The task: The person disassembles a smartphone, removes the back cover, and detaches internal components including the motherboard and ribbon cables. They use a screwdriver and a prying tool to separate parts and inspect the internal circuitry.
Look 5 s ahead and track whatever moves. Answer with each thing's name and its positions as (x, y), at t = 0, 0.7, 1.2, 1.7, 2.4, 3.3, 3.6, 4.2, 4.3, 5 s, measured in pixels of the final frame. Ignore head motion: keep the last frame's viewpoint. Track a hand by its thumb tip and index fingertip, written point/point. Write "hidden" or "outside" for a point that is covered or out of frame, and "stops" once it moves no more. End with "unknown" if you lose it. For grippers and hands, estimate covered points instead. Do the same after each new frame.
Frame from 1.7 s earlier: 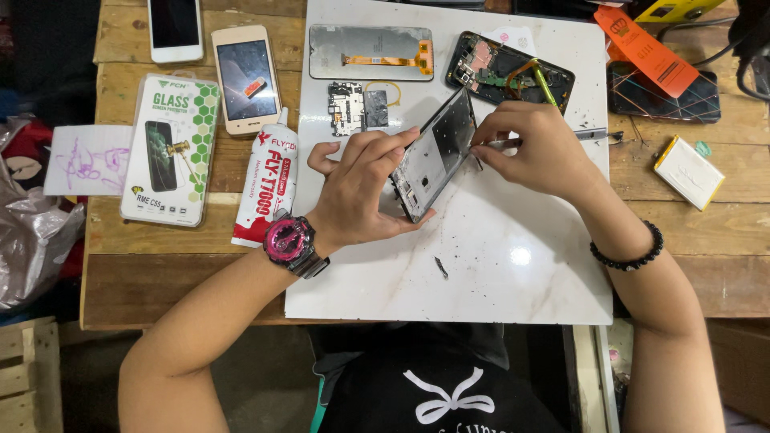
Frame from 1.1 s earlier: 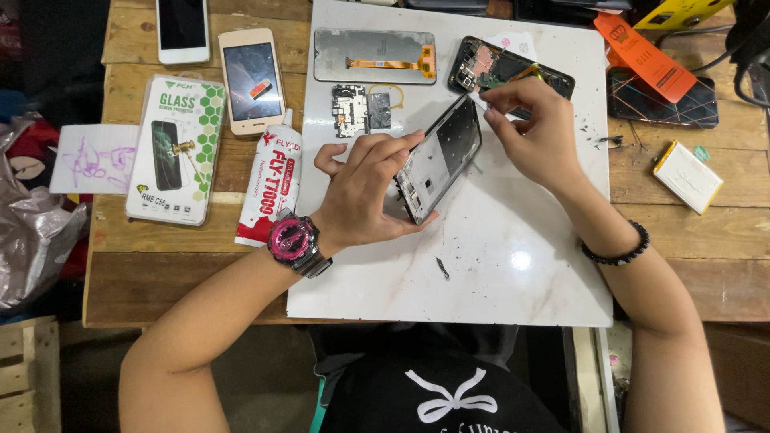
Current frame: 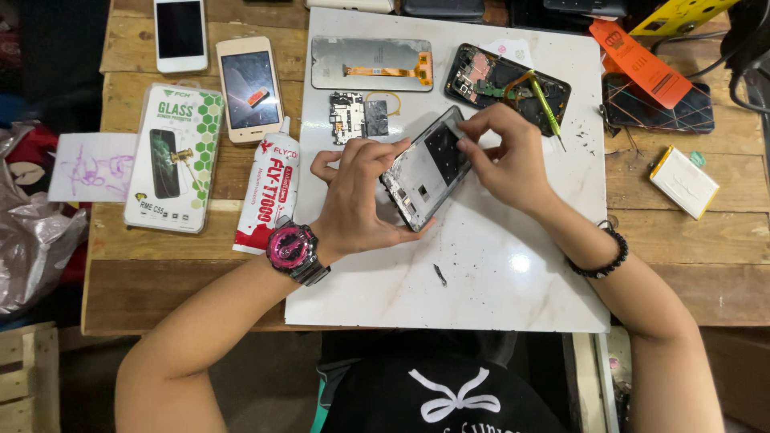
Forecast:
black and silver phone mid-frame: (427, 167) (427, 169) (427, 172) (429, 173) (429, 170) (437, 162) (436, 179) (433, 186) (429, 186) (427, 187)
left hand: (428, 225)/(390, 161) (432, 224)/(393, 160) (434, 225)/(397, 156) (434, 225)/(396, 164) (438, 222)/(400, 165) (436, 220)/(403, 172) (433, 228)/(408, 176) (430, 231)/(413, 178) stops
right hand: (463, 141)/(463, 131) (463, 142)/(461, 129) (452, 155)/(451, 145) (450, 154)/(446, 139) (443, 166)/(440, 153) (432, 196)/(431, 189) (438, 187)/(442, 181) (446, 190)/(443, 189) (437, 204)/(440, 203) (429, 196)/(434, 197)

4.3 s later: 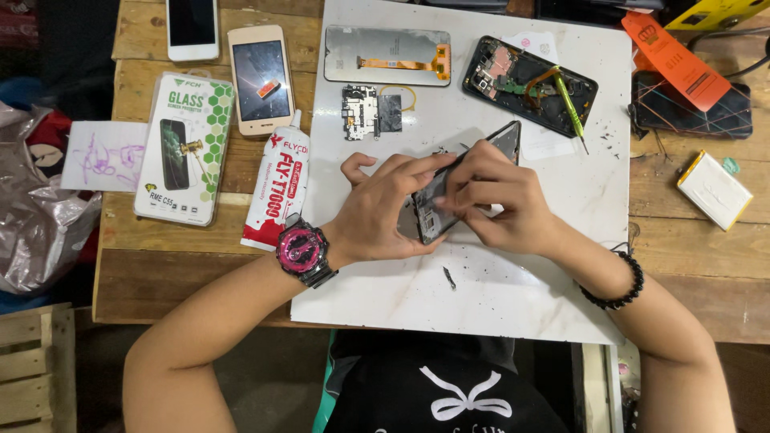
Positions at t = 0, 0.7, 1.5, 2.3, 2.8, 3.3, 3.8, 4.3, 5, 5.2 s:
black and silver phone mid-frame: (445, 189) (443, 189) (444, 188) (445, 183) (435, 159) (444, 159) (447, 152) stops
metal prying blade tool: hidden hidden hidden hidden (551, 152) (526, 157) (531, 206) (530, 153) (541, 143) (533, 143)
left hand: (445, 235)/(430, 183) (444, 234)/(429, 183) (447, 234)/(428, 181) (444, 238)/(431, 181) (440, 226)/(423, 188) (424, 201)/(424, 213) (433, 210)/(426, 229) stops
right hand: (453, 207)/(457, 207) (445, 199)/(451, 201) (461, 218)/(444, 214) (454, 235)/(441, 234) (502, 144)/(496, 137) (465, 157)/(469, 153) (465, 206)/(463, 201) (470, 147)/(474, 144) (481, 137)/(476, 128) (475, 137)/(465, 129)

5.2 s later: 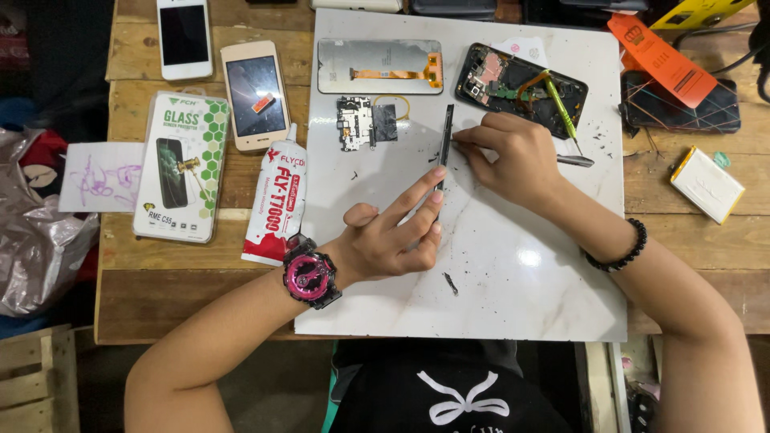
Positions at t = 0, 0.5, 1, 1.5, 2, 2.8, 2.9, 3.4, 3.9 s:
metal prying blade tool: (526, 152) (522, 152) (524, 220) (518, 192) (521, 150) (520, 178) (520, 183) (515, 226) (510, 259)
right hand: (468, 147)/(458, 139) (464, 147)/(462, 142) (462, 226)/(454, 219) (457, 194)/(450, 188) (462, 142)/(460, 135) (472, 167)/(463, 160) (469, 170)/(459, 164) (460, 222)/(451, 213) (453, 265)/(443, 249)

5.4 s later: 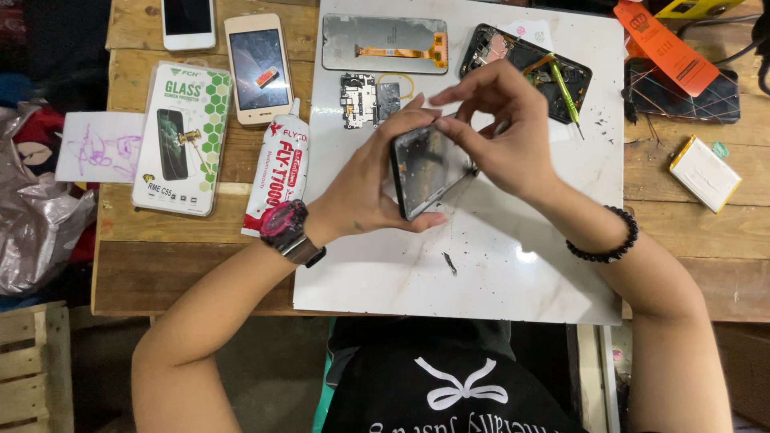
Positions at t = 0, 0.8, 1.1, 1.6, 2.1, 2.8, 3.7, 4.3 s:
black and silver phone mid-frame: (433, 166) (406, 163) (408, 168) stops
metal prying blade tool: (491, 130) (500, 158) (501, 161) (500, 166) stops
left hand: (438, 229)/(429, 122) (420, 219)/(409, 89) (425, 222)/(417, 96) (423, 225)/(415, 100) (427, 227)/(417, 101) (428, 226)/(417, 101) (427, 225)/(421, 126) (427, 225)/(416, 100)
right hand: (446, 121)/(465, 92) (453, 170)/(448, 161) (453, 174)/(441, 167) stops

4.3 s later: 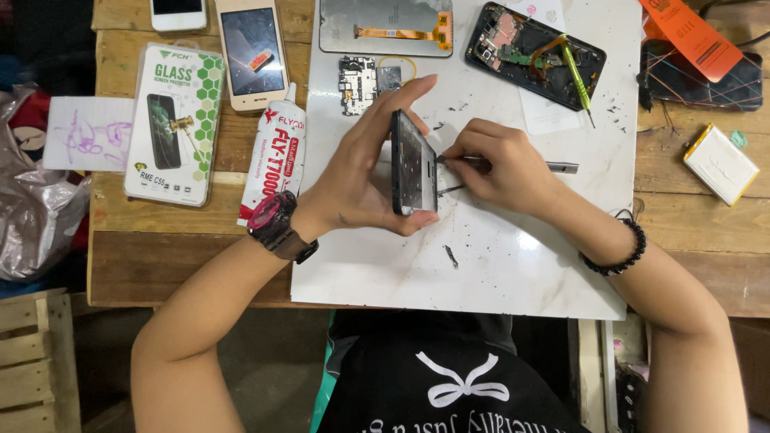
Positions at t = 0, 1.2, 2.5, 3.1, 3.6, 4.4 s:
black and silver phone mid-frame: (415, 166) (420, 212) (415, 211) (414, 209) (415, 212) (405, 196)
metal prying blade tool: (508, 162) (516, 177) (513, 173) (509, 172) (512, 174) (535, 162)
left hand: (432, 223)/(422, 90) (434, 234)/(460, 170) (432, 226)/(449, 158) (429, 226)/(448, 161) (431, 229)/(450, 172) (430, 205)/(425, 159)
right hand: (454, 166)/(451, 160) (463, 179)/(461, 171) (444, 181)/(454, 178) (450, 187)/(452, 177) (450, 185)/(455, 179) (478, 157)/(479, 152)

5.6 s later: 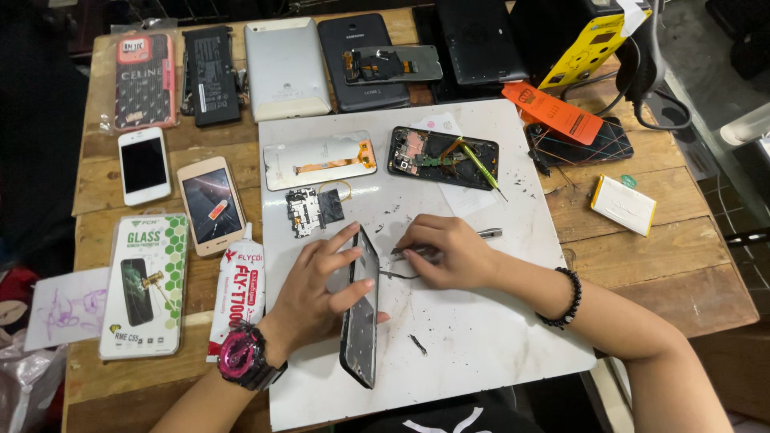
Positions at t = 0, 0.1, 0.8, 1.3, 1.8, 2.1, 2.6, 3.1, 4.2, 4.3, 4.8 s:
black and silver phone mid-frame: (361, 307) (361, 307) (372, 312) (377, 309) (376, 309) (375, 306) (373, 303) (374, 304) (375, 307) stops
metal prying blade tool: (448, 243) (444, 241) (442, 249) (444, 257) (445, 261) (446, 261) (442, 259) (442, 262) (441, 258) (438, 265) (442, 268)
left hand: (384, 316)/(368, 288) (386, 313)/(374, 292) (390, 324)/(378, 302) (392, 313)/(382, 299) (392, 313)/(380, 302) (389, 309)/(380, 301) (386, 302)/(379, 299) (387, 302)/(378, 299) (378, 295)/(379, 304) stops
right hand: (410, 255)/(402, 248) (413, 257)/(401, 249) (406, 267)/(391, 255) (403, 270)/(394, 259) (405, 268)/(397, 260) (407, 269)/(398, 261) (402, 267)/(394, 258) (400, 273)/(393, 262) (399, 281)/(390, 269) stops

